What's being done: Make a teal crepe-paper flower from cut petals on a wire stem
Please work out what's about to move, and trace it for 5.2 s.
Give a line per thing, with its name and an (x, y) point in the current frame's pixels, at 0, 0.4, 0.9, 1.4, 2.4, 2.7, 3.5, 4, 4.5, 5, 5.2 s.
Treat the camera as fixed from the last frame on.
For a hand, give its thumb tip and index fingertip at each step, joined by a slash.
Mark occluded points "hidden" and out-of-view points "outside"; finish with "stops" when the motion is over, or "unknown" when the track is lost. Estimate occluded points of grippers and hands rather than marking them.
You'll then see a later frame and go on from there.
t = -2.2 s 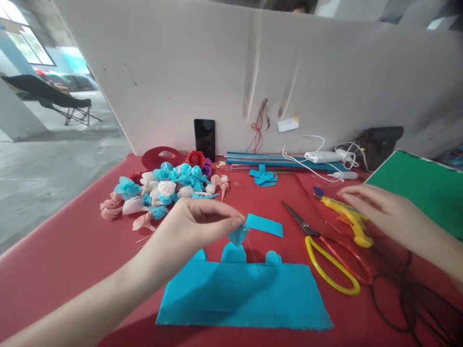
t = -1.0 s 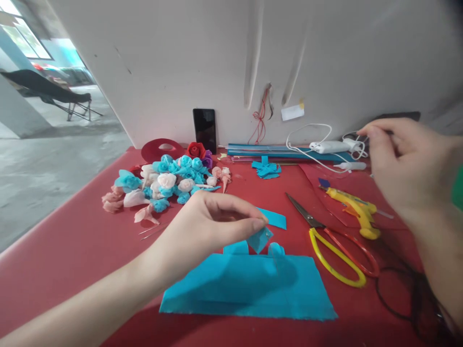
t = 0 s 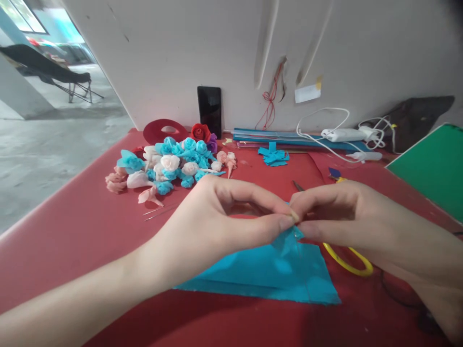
teal crepe-paper petal on thin wire: (289, 238) (291, 238) (285, 239) (273, 220) (301, 217) (293, 237) (314, 242) (315, 238) (293, 237) (297, 239) (292, 242)
left hand: (292, 221)/(300, 221) (292, 223)/(306, 225) (290, 224)/(301, 227) (282, 205)/(293, 208) (279, 199)/(292, 201) (290, 218)/(310, 211) (302, 239)/(323, 232) (299, 254)/(316, 241) (277, 217)/(281, 211) (283, 206)/(288, 200) (286, 204)/(292, 199)
right hand: (292, 235)/(287, 230) (290, 237)/(284, 232) (286, 241)/(283, 239) (282, 225)/(280, 227) (293, 220)/(291, 236) (305, 224)/(304, 236) (313, 231)/(307, 259) (298, 237)/(291, 254) (311, 230)/(295, 231) (310, 231)/(295, 235) (310, 228)/(298, 235)

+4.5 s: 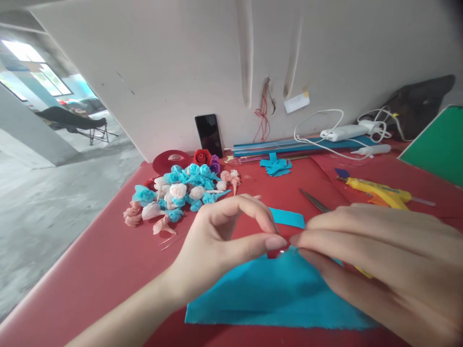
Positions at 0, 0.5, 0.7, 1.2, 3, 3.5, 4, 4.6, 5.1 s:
teal crepe-paper petal on thin wire: (297, 264) (299, 267) (295, 271) (295, 276) (289, 268) (291, 275) (288, 282) (287, 281) (288, 292)
left hand: (279, 244)/(280, 241) (282, 233)/(285, 229) (283, 232)/(288, 228) (258, 255)/(295, 224) (299, 277)/(307, 239) unknown
right hand: (315, 254)/(299, 257) (313, 257)/(299, 262) (312, 253)/(302, 261) (310, 256)/(303, 270) (340, 285)/(308, 283) (335, 285)/(330, 298) (358, 276)/(314, 285) (320, 274)/(311, 292) (299, 262)/(296, 278)

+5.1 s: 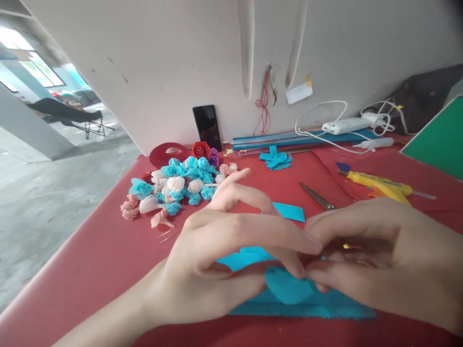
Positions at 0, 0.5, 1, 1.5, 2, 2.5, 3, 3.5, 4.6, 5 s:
teal crepe-paper petal on thin wire: (289, 285) (289, 268) (285, 263) (287, 266) (288, 269) (287, 267) (273, 239) (277, 247) (274, 241) (272, 237)
right hand: (300, 255)/(296, 271) (302, 253)/(300, 267) (309, 250)/(305, 269) (305, 253)/(300, 272) (301, 268)/(308, 280) (304, 256)/(305, 267) (297, 239)/(292, 252) (298, 229)/(305, 248) (302, 214)/(294, 229) (310, 177)/(300, 186)

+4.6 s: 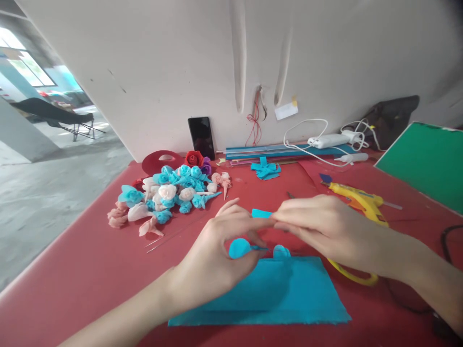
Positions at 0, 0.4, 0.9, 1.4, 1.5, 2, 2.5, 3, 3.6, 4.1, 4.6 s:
teal crepe-paper petal on thin wire: (257, 249) (254, 244) (253, 239) (255, 245) (255, 245) (257, 246) (257, 246) (257, 246) (257, 247) (256, 247) (258, 251)
left hand: (259, 248)/(286, 225) (257, 245)/(277, 225) (253, 239)/(269, 227) (258, 245)/(272, 238) (259, 245)/(271, 238) (258, 248)/(276, 241) (254, 247)/(275, 243) (258, 247)/(278, 243) (259, 247)/(276, 244) (260, 247)/(275, 247) (262, 250)/(278, 252)
right hand: (281, 223)/(275, 237) (290, 190)/(283, 197) (301, 172)/(303, 183) (304, 163)/(295, 161) (303, 165)/(300, 163) (313, 163)/(309, 161) (319, 163)/(303, 154) (314, 180)/(302, 151) (305, 177)/(309, 144) (314, 162)/(315, 140) (302, 202)/(282, 196)

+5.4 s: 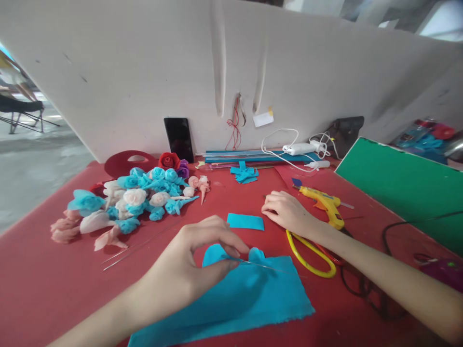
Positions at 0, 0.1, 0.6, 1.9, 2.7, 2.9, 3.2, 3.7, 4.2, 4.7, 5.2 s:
teal crepe-paper petal on thin wire: (230, 258) (229, 259) (229, 258) (229, 259) (230, 259) (230, 258) (229, 259) (225, 252) (226, 259) (227, 266) (226, 277)
left hand: (232, 258)/(248, 259) (233, 258)/(249, 259) (233, 258)/(247, 260) (231, 259)/(246, 259) (233, 260)/(247, 260) (232, 258)/(247, 258) (233, 258)/(245, 258) (222, 250)/(237, 251) (217, 263)/(240, 275) (226, 267)/(233, 260) (232, 291)/(234, 264)
right hand: (259, 210)/(263, 213) (260, 205)/(264, 207) (269, 184)/(270, 196) (268, 184)/(272, 189) (261, 174)/(267, 174) (261, 172)/(266, 172) (257, 177)/(259, 176) (246, 197)/(243, 205) (233, 266)/(235, 288) (238, 271)/(248, 291) (237, 282)/(249, 306)

